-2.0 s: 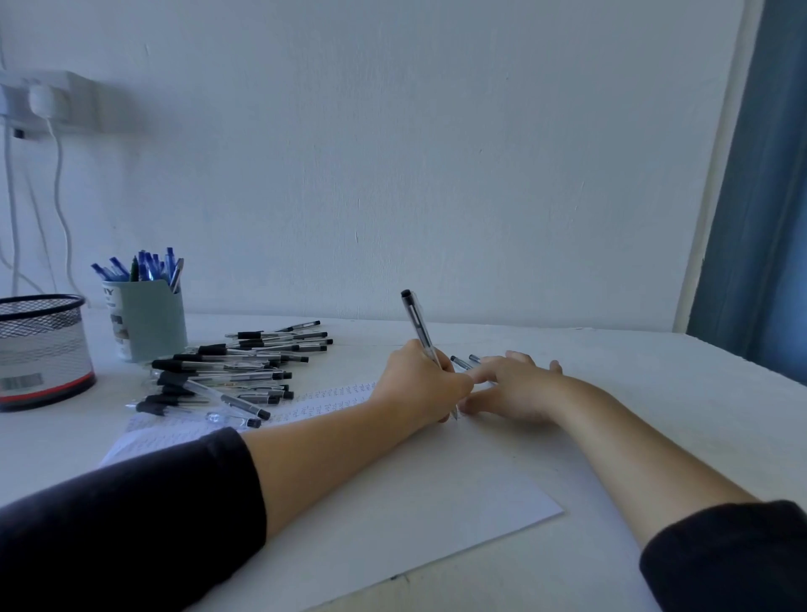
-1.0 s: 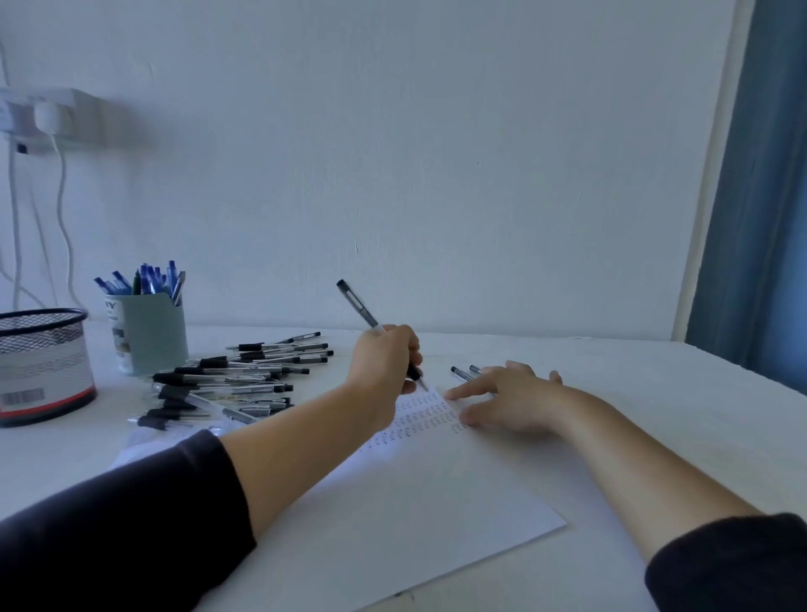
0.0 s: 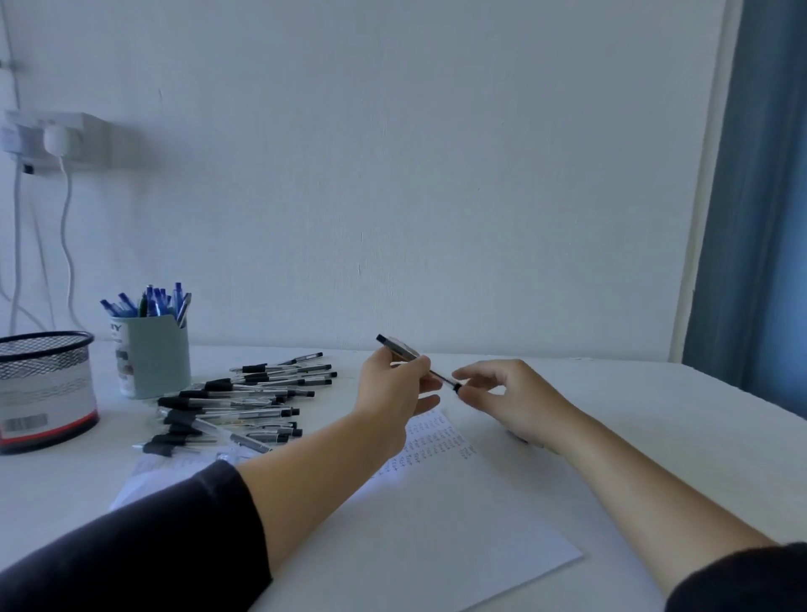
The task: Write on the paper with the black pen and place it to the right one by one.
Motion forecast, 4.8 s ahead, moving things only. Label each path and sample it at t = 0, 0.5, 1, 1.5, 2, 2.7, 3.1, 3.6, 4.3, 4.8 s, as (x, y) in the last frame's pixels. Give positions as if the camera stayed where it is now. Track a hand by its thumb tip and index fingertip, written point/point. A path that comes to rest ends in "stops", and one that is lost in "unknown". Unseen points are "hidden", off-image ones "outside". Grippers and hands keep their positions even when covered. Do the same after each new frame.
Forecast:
black pen with clear barrel: (424, 366) (503, 404) hidden hidden hidden hidden hidden hidden hidden hidden
black pen with clear barrel: hidden hidden hidden hidden (351, 345) (359, 344) (423, 351) (409, 378) (429, 379) (430, 379)
left hand: (426, 360)/(425, 362) (416, 367)/(413, 357) (390, 362)/(398, 365) (267, 409)/(274, 388) (395, 331)/(403, 317) (418, 367)/(401, 366) (457, 326)/(444, 324) (440, 385)/(449, 390) (453, 417)/(457, 426) (453, 415)/(456, 425)
right hand: (453, 386)/(444, 379) (542, 411)/(540, 414) (435, 404)/(440, 378) (448, 408)/(441, 423) (475, 405)/(479, 425) (471, 418)/(467, 433) (472, 440)/(456, 420) (464, 444)/(448, 417) (465, 446)/(446, 424) (465, 446)/(446, 424)

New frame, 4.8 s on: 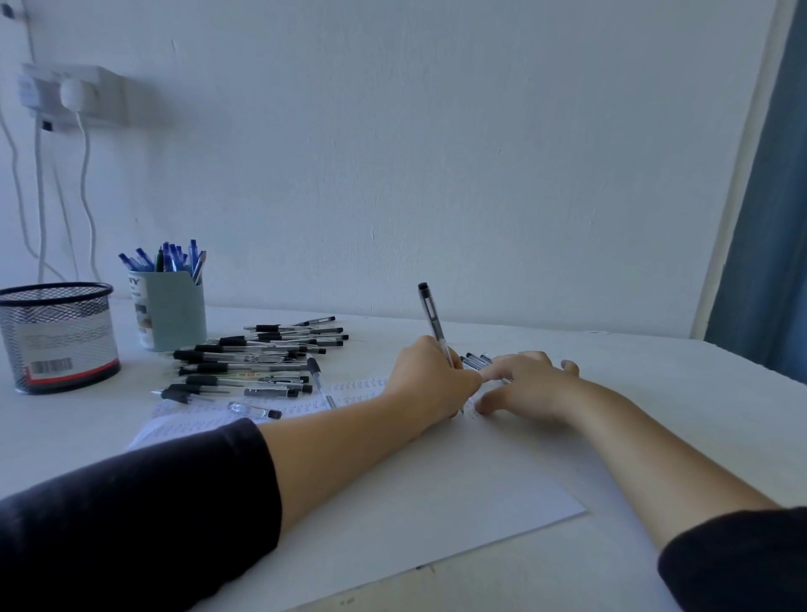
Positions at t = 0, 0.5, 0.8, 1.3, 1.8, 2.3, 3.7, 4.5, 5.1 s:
black pen with clear barrel: (440, 341) (441, 341) (443, 340) (444, 343) (447, 343) (387, 304) (473, 359) hidden hidden
black pen with clear barrel: (323, 390) (323, 390) (323, 390) (323, 390) (323, 390) (323, 390) (322, 404) (393, 345) (386, 331)
left hand: (462, 377)/(465, 386) (463, 377)/(466, 388) (461, 380)/(465, 388) (469, 380)/(470, 391) (473, 378)/(471, 387) (410, 309)/(422, 316) (329, 399)/(365, 385) (399, 345)/(401, 348) (445, 345)/(391, 349)
right hand: (472, 408)/(455, 388) (474, 411)/(456, 391) (472, 410)/(456, 394) (472, 410)/(455, 397) (474, 408)/(454, 399) (471, 402)/(456, 374) (492, 367)/(495, 383) (454, 400)/(445, 381) (453, 433)/(450, 378)

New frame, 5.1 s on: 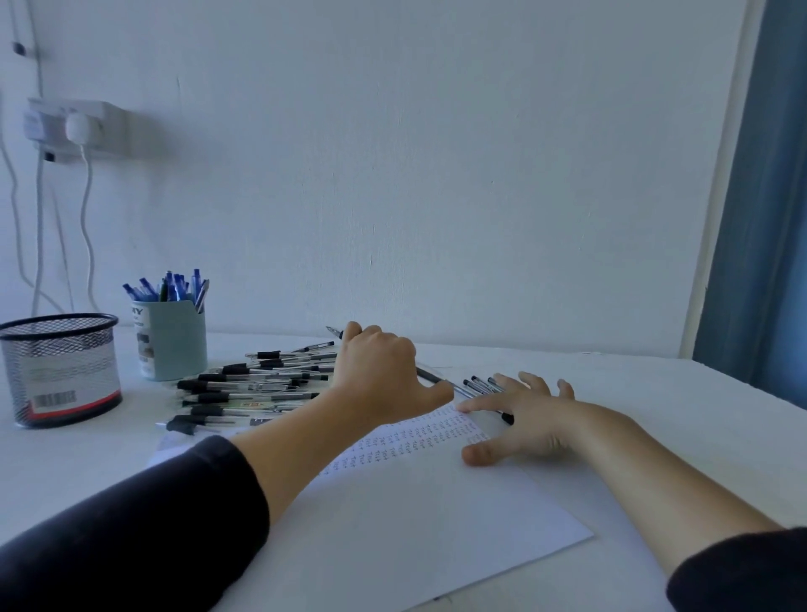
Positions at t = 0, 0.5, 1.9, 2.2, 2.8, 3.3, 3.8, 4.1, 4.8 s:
black pen with clear barrel: (393, 360) (441, 335) (430, 372) (431, 371) (432, 373) (434, 373) (435, 372) (435, 373) (394, 356)
left hand: (447, 371)/(395, 376) (459, 326)/(430, 362) (457, 404)/(457, 409) (458, 402)/(456, 408) (465, 403)/(458, 409) (464, 401)/(459, 409) (463, 404)/(459, 411) (465, 403)/(460, 410) (391, 330)/(403, 339)
right hand: (458, 458)/(452, 402) (455, 450)/(451, 399) (471, 430)/(452, 402) stops

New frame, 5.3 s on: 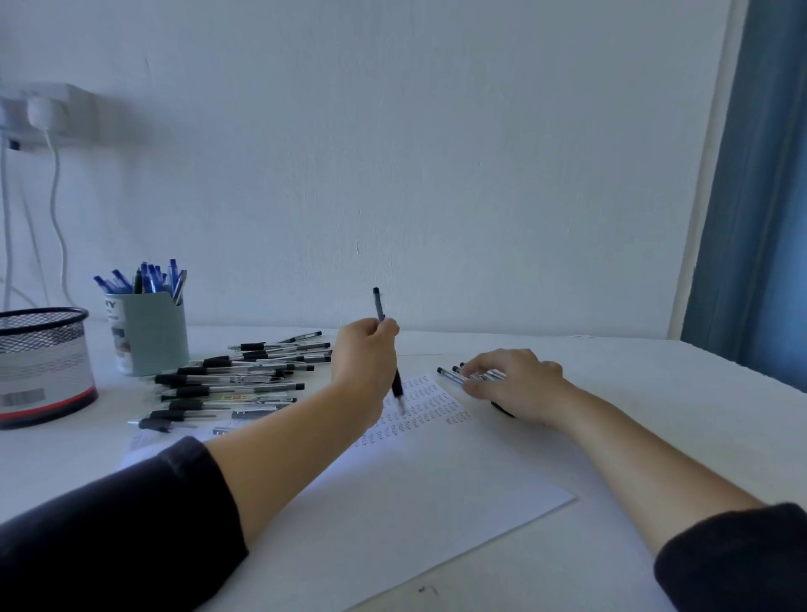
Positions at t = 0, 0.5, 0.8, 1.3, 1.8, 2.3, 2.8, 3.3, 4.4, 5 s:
black pen with clear barrel: (388, 350) (454, 358) (478, 378) hidden hidden hidden hidden hidden hidden hidden
black pen with clear barrel: (190, 429) (190, 429) (190, 429) (190, 429) (208, 433) (257, 373) (376, 333) (369, 345) (409, 354) (414, 359)
left hand: (387, 327)/(396, 337) (406, 330)/(381, 320) (395, 341)/(412, 343) (398, 333)/(405, 338) (238, 427)/(259, 416) (292, 348)/(309, 353) (439, 343)/(401, 353) (430, 369)/(398, 365) (435, 386)/(435, 391) (437, 387)/(439, 393)
right hand: (461, 378)/(454, 371) (481, 358)/(484, 374) (505, 376)/(510, 385) (419, 403)/(415, 377) (419, 408)/(427, 382) (442, 426)/(423, 389) (441, 428)/(425, 388) (455, 415)/(437, 378) (451, 406)/(433, 390) (452, 405)/(433, 388)

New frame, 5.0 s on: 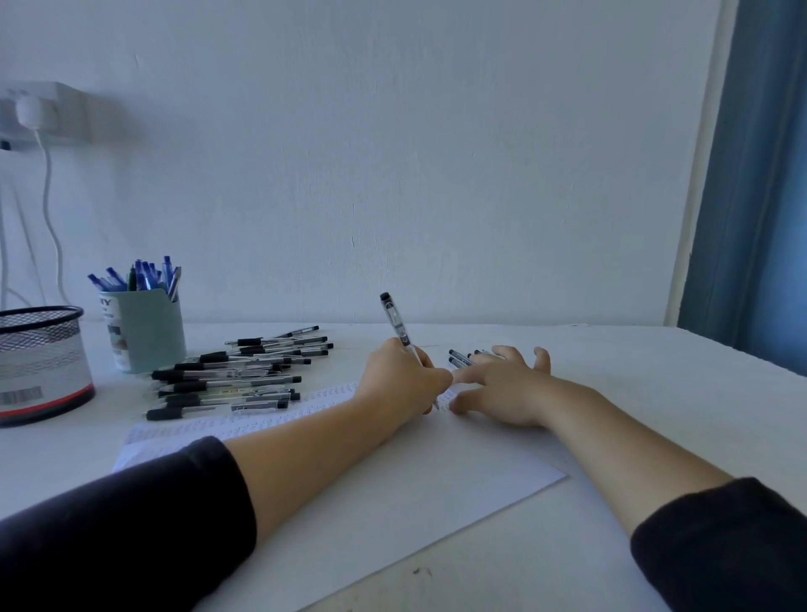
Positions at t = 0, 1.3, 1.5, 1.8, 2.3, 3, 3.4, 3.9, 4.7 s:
black pen with clear barrel: (409, 348) (410, 349) (410, 348) (414, 352) (412, 349) (364, 331) (369, 340) (381, 335) (516, 362)
left hand: (433, 376)/(435, 383) (438, 377)/(438, 388) (438, 377)/(436, 389) (447, 378)/(444, 390) (443, 377)/(440, 389) (363, 304)/(364, 303) (364, 303)/(382, 318) (371, 301)/(382, 321) (402, 333)/(405, 331)
right hand: (448, 395)/(430, 378) (448, 394)/(430, 382) (452, 393)/(430, 382) (467, 386)/(430, 381) (468, 388)/(430, 379) (481, 364)/(451, 363) (482, 369)/(451, 373) (450, 349)/(445, 345) (559, 371)/(560, 369)

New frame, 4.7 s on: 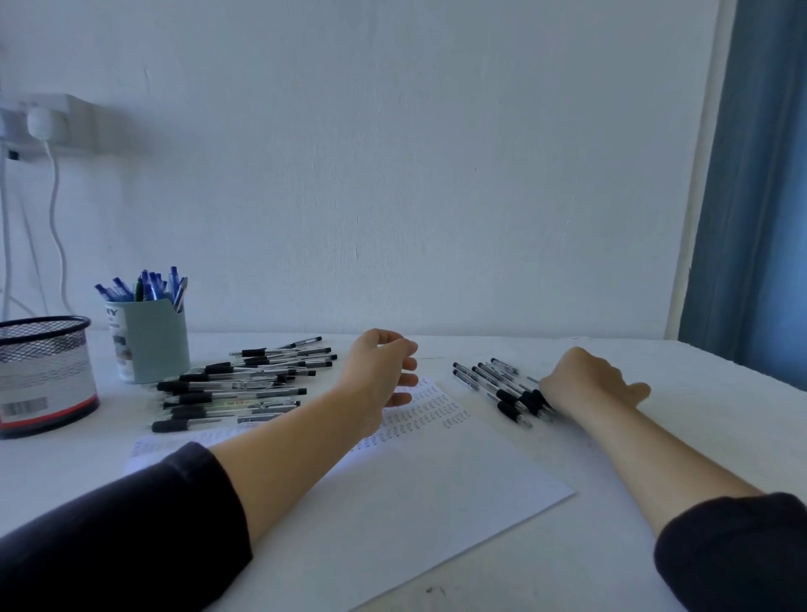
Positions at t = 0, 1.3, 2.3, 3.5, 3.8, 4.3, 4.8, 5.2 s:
black pen with clear barrel: (521, 376) (561, 384) stops
black pen with clear barrel: hidden (261, 373) (322, 330) (375, 331) (387, 356) (406, 360) stops
left hand: (408, 345)/(411, 344) (279, 368)/(295, 377) (393, 337)/(352, 345) (394, 342)/(390, 339) (429, 377)/(430, 382) (433, 393)/(434, 399) stops
right hand: (564, 385)/(565, 383) (424, 403)/(416, 392) (424, 404)/(417, 384) (466, 393)/(439, 389) stops

